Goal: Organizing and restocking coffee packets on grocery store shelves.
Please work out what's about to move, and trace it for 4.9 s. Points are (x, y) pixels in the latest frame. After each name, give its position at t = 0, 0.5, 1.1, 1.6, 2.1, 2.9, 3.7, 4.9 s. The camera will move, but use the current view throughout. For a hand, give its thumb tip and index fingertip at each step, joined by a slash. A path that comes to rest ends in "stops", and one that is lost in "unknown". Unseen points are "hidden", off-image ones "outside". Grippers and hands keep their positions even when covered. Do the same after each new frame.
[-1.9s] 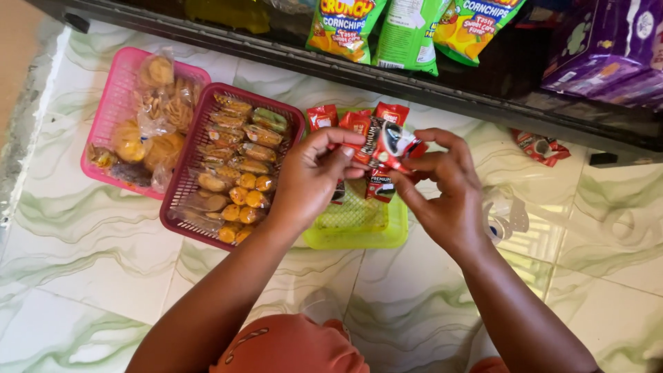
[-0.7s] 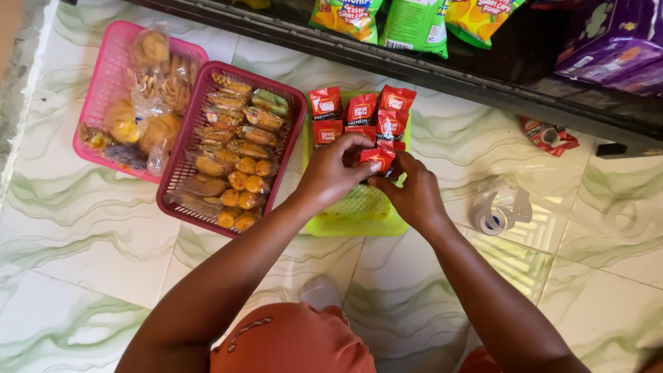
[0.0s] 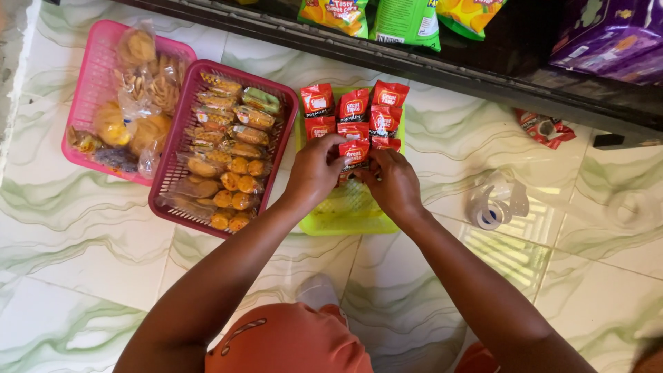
red Great Taste coffee packet: (545, 127) (545, 127) (545, 127) (545, 127) (545, 127) (544, 118) (401, 165) (393, 128)
red Great Taste coffee packet: hidden (331, 167) (328, 183) (327, 165) (330, 169) hidden hidden (334, 176)
left hand: (349, 160)/(344, 141) (318, 167)/(317, 149) (307, 187)/(333, 184) (307, 169)/(321, 150) (319, 162)/(326, 127) (348, 152)/(358, 105) (379, 155)/(373, 145) (362, 148)/(365, 89)
right hand: (357, 173)/(368, 159) (357, 171)/(371, 163) (358, 171)/(373, 162) (358, 171)/(370, 167) (358, 171)/(371, 163) (523, 140)/(540, 121) (424, 170)/(424, 148) (430, 143)/(436, 114)

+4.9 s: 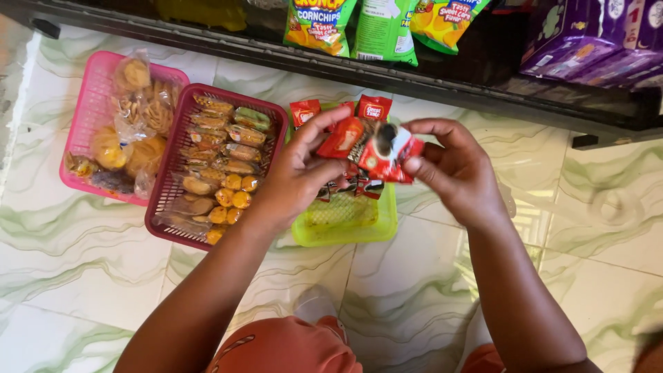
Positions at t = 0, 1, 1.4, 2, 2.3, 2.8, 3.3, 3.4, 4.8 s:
red Great Taste coffee packet: (370, 147) (363, 147) (360, 144) (357, 159) (362, 170) (370, 169) (366, 191) (368, 191) (367, 170)
left hand: (347, 165)/(348, 110) (341, 152)/(345, 145) (337, 151)/(344, 144) (354, 174)/(343, 138) (358, 187)/(357, 157) (362, 189)/(357, 175) (359, 193)/(348, 182) (356, 193)/(349, 182) (347, 172)/(352, 147)
right hand: (412, 157)/(416, 130) (399, 166)/(404, 161) (382, 174)/(393, 158) (391, 167)/(390, 156) (391, 170)/(390, 154) (392, 174)/(391, 163) (391, 185)/(388, 171) (393, 187)/(389, 173) (401, 178)/(402, 157)

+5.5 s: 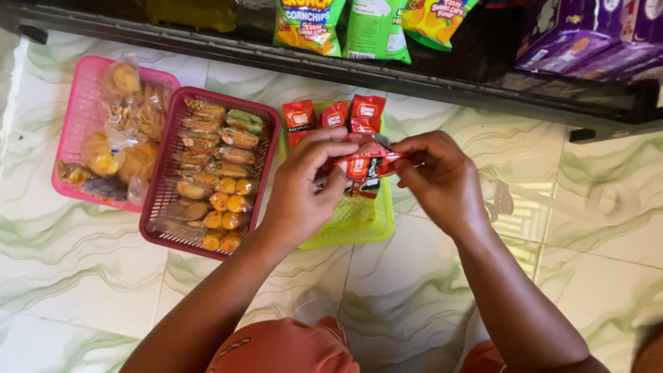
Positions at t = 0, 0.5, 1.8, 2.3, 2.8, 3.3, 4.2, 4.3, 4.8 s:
red Great Taste coffee packet: (368, 162) (355, 170) (346, 164) (360, 181) (353, 205) (346, 181) (364, 196) (363, 193) (371, 196)
left hand: (343, 168)/(352, 146) (342, 171)/(345, 157) (315, 156)/(323, 150) (352, 192)/(343, 169) (340, 207)/(335, 189) (337, 166)/(327, 156) (353, 201)/(336, 184) (359, 212)/(339, 198) (364, 208)/(353, 197)
right hand: (401, 163)/(398, 150) (373, 180)/(370, 160) (371, 182)/(374, 173) (390, 174)/(392, 168) (378, 196)/(379, 192) (371, 192)/(370, 179) (371, 199)/(378, 184) (371, 195)/(379, 178) (375, 200)/(381, 177)

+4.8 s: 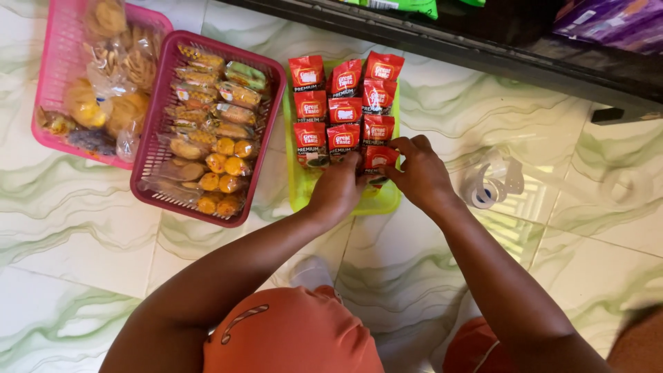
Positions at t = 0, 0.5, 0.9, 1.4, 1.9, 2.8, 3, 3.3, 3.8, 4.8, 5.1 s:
red Great Taste coffee packet: (345, 111) (345, 111) (345, 111) (345, 111) (345, 111) (345, 111) (350, 106) (354, 108) (375, 107) (398, 133) (398, 135)
left hand: (371, 176)/(360, 164) (371, 174)/(363, 157) (368, 178)/(363, 158) (317, 145)/(311, 127) (334, 166)/(337, 119) (340, 142)/(337, 106) (341, 124)/(342, 105) (345, 109)/(340, 95) (366, 103)/(358, 96) (395, 116)/(382, 104) (393, 119)/(383, 108)
right hand: (383, 169)/(392, 145) (382, 168)/(388, 145) (387, 167)/(393, 145) (379, 170)/(392, 138) (380, 166)/(384, 139) (380, 160)/(384, 128) (377, 162)/(380, 128) (376, 178)/(375, 128) (374, 128)/(398, 108) (415, 136)/(419, 127) (410, 140)/(417, 129)

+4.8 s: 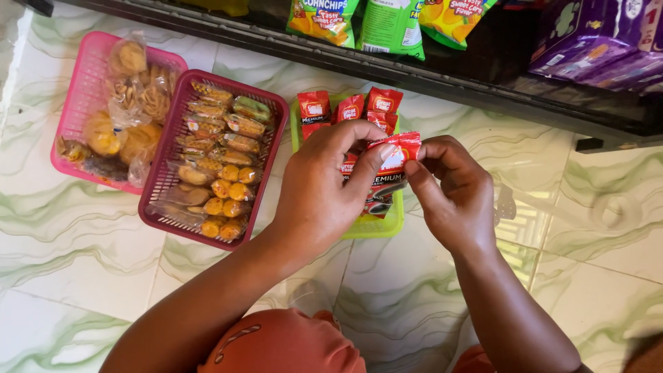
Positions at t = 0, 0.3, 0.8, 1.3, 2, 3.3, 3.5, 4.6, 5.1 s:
red Great Taste coffee packet: (348, 166) (348, 166) hidden hidden (344, 151) (345, 147) (347, 146) stops
red Great Taste coffee packet: (392, 163) (392, 165) (398, 162) (340, 170) (338, 195) (348, 183) (350, 182) (357, 171) (356, 173)
left hand: (388, 149)/(376, 139) (386, 152)/(377, 142) (399, 149)/(394, 140) (339, 177)/(327, 154) (336, 198)/(327, 179) (343, 188)/(335, 174) (343, 187)/(338, 173) (351, 174)/(347, 155) (354, 178)/(348, 155)
right hand: (408, 165)/(411, 157) (403, 169)/(410, 159) (406, 162)/(412, 144) (394, 141)/(391, 125) (353, 147)/(349, 138) (357, 145)/(361, 133) (358, 143)/(361, 132) (380, 196)/(387, 179) (372, 194)/(372, 158)

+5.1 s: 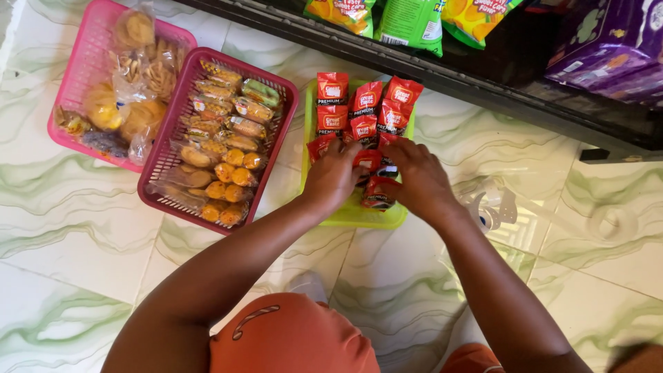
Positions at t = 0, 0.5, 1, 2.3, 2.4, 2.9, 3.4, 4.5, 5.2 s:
red Great Taste coffee packet: (319, 148) (327, 158) (329, 157) (326, 165) (326, 165) (326, 165) (326, 165) (326, 168) (331, 154)
left hand: (364, 169)/(359, 146) (319, 157)/(311, 131) (311, 157)/(328, 135) (321, 121)/(326, 104) (315, 125)/(325, 107) (313, 112)/(317, 109) (324, 112)/(327, 100) (314, 151)/(321, 147) (313, 142)/(334, 126)
right hand: (381, 187)/(383, 150) (376, 191)/(373, 153) (378, 186)/(379, 157) (365, 151)/(366, 126) (364, 139)/(361, 116) (367, 130)/(363, 114) (369, 132)/(362, 110) (365, 168)/(365, 144) (362, 165)/(365, 139)

